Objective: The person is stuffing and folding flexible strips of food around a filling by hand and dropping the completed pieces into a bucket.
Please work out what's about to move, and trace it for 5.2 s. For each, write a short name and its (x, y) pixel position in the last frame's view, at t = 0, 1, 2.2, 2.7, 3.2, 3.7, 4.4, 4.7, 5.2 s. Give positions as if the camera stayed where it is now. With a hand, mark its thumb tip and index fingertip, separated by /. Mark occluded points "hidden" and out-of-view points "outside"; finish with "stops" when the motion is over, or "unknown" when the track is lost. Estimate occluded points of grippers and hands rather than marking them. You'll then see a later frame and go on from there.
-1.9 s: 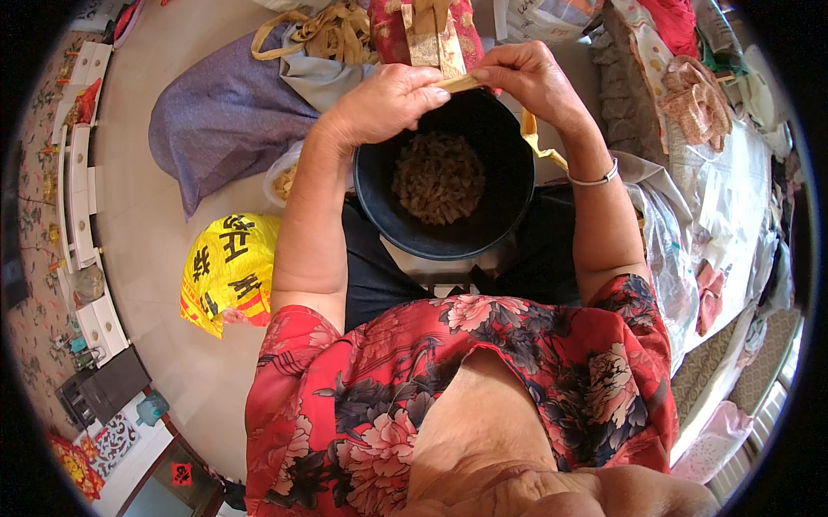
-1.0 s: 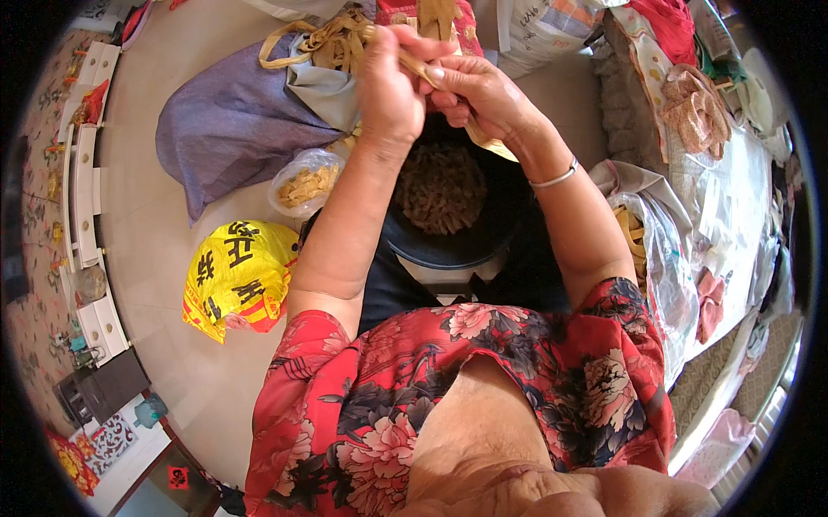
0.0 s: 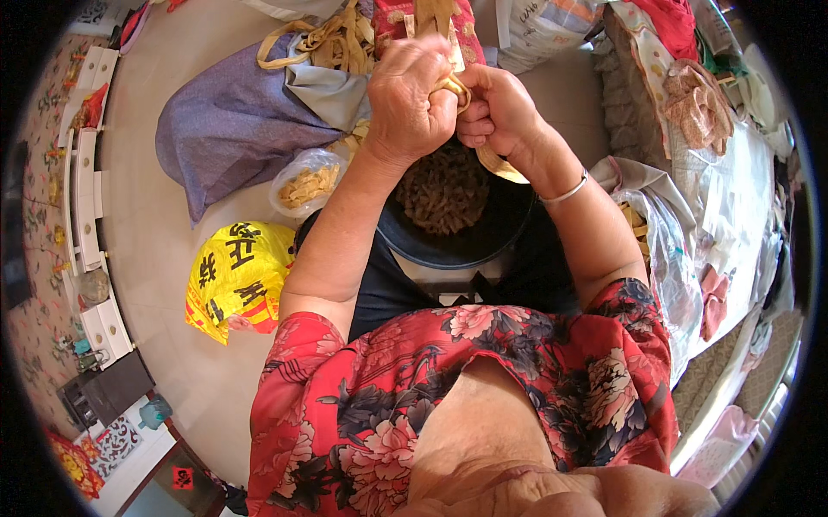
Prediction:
long yellow tofu skin strip: (457, 89) (459, 83) (455, 59) (438, 44) (405, 62) (440, 70) (459, 94) (450, 89) (453, 74)
left hand: (430, 73)/(436, 72) (445, 78)/(434, 103) (441, 68)/(431, 66) (431, 53)/(416, 50) (341, 22)/(385, 28) (427, 53)/(454, 32) (436, 79)/(443, 77) (431, 82)/(438, 86) (457, 90)/(447, 97)
right hand: (459, 74)/(470, 94) (474, 77)/(465, 78) (476, 55)/(480, 54) (458, 38)/(468, 41) (425, 72)/(425, 95) (432, 89)/(445, 80) (464, 73)/(473, 95) (458, 92)/(460, 92) (468, 77)/(456, 82)

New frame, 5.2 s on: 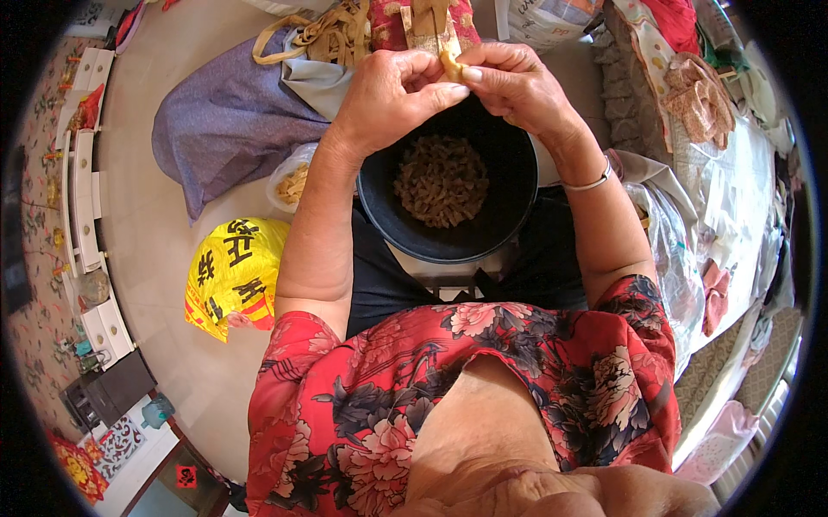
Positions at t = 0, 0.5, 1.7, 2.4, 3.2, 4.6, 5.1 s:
long yellow tofu skin strip: (452, 65) (454, 84) (443, 50) (411, 36) (476, 95) (451, 81) (447, 52)
left hand: (455, 81)/(446, 88) (425, 82)/(417, 93) (451, 51)/(482, 67) (324, 16)/(352, 3) (445, 82)/(454, 80) (417, 66)/(410, 78) (431, 60)/(419, 62)
right hand: (466, 67)/(454, 73) (492, 78)/(487, 82) (455, 35)/(448, 62) (468, 43)/(450, 56) (473, 62)/(477, 94) (492, 72)/(487, 71) (472, 49)/(474, 46)

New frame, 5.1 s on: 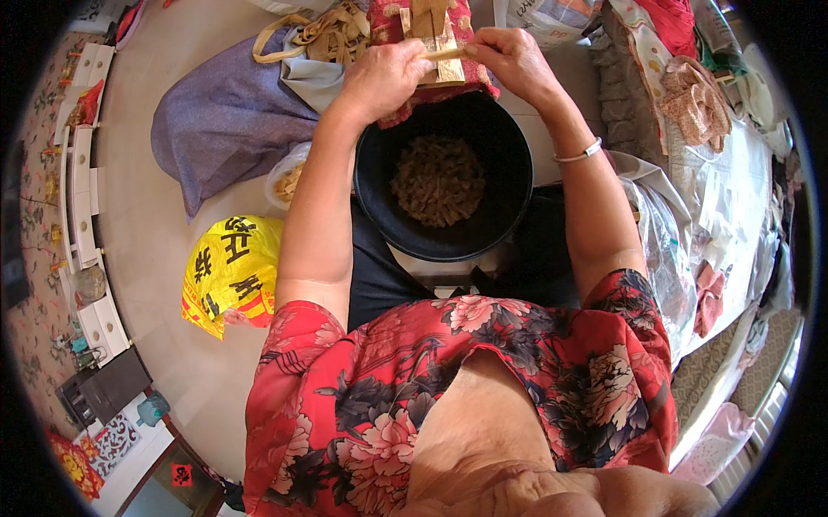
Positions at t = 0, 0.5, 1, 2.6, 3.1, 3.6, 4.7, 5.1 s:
long yellow tofu skin strip: (445, 54) (444, 49) (684, 203) (344, 21) (490, 142) (451, 80) (453, 82) (463, 76)
left hand: (429, 62)/(417, 64) (412, 57)/(402, 58) (446, 114)/(436, 101) (105, 91)/(116, 106) (244, 50)/(289, 74) outside/(410, 33) (432, 68)/(435, 73) (441, 63)/(430, 69)

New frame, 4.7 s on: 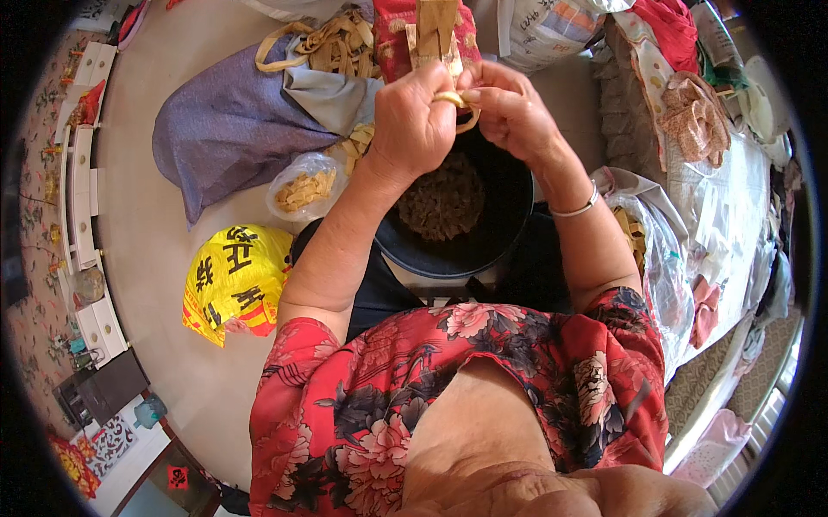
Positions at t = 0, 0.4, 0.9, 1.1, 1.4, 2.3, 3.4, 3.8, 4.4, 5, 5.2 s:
long yellow tofu skin strip: (458, 106) (469, 101) (467, 96) (469, 90) (469, 94) (488, 118) (461, 126) (463, 90) (436, 49) (418, 100) (414, 92)
left hand: (438, 92)/(441, 97) (446, 86)/(435, 92) (456, 103)/(438, 91) (472, 108)/(451, 94) (468, 107)/(450, 117) (464, 111)/(446, 130) (465, 131)/(459, 115) (443, 99)/(433, 103) (426, 57)/(419, 55) (336, 37)/(378, 56) (350, 49)/(389, 35)
right hand: (469, 88)/(468, 97) (490, 107)/(480, 101) (493, 90)/(480, 84) (497, 88)/(482, 80) (489, 97)/(476, 90) (503, 105)/(491, 116) (472, 127)/(475, 126) (485, 87)/(487, 88) (459, 50)/(464, 51) (432, 102)/(431, 121) (446, 102)/(433, 116)

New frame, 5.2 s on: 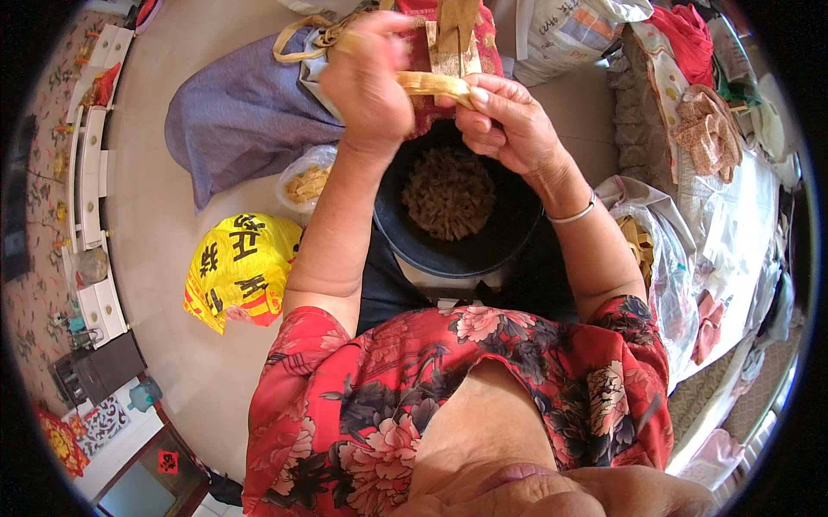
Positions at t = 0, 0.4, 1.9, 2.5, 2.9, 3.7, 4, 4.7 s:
long yellow tofu skin strip: (433, 84) (494, 73) (479, 112) (484, 102) (474, 111) (463, 75) (454, 78) (469, 86)
left hand: (372, 37)/(412, 26) (463, 94)/(480, 70) (455, 97)/(465, 94) (480, 114)/(458, 133) (449, 117)/(429, 134) (447, 80)/(432, 78) (467, 77)/(478, 94) (477, 85)/(489, 63)
right hand: (464, 97)/(451, 110) (472, 86)/(464, 83) (495, 108)/(488, 115) (498, 85)/(482, 95) (505, 107)/(504, 118) (480, 69)/(489, 67) (463, 77)/(457, 100) (463, 101)/(464, 97)

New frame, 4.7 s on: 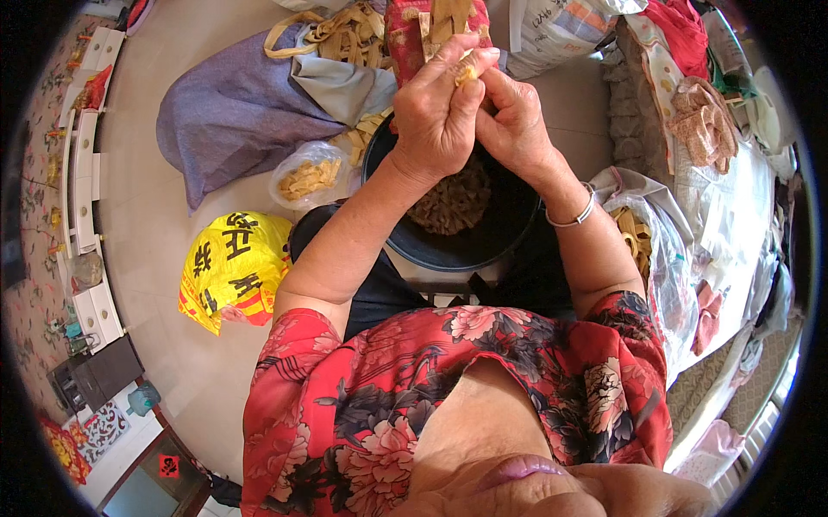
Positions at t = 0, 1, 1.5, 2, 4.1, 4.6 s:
long yellow tofu skin strip: (466, 74) (478, 101) (470, 85) (471, 98) (463, 92) (474, 76)
left hand: (475, 72)/(486, 50) (453, 82)/(445, 84) (450, 88)/(424, 117) (457, 106)/(442, 110) (443, 76)/(450, 76) (468, 86)/(454, 81)
right hand: (460, 90)/(461, 86) (500, 99)/(484, 97) (510, 84)/(501, 91) (484, 89)/(486, 91) (476, 88)/(470, 86) (494, 82)/(478, 75)

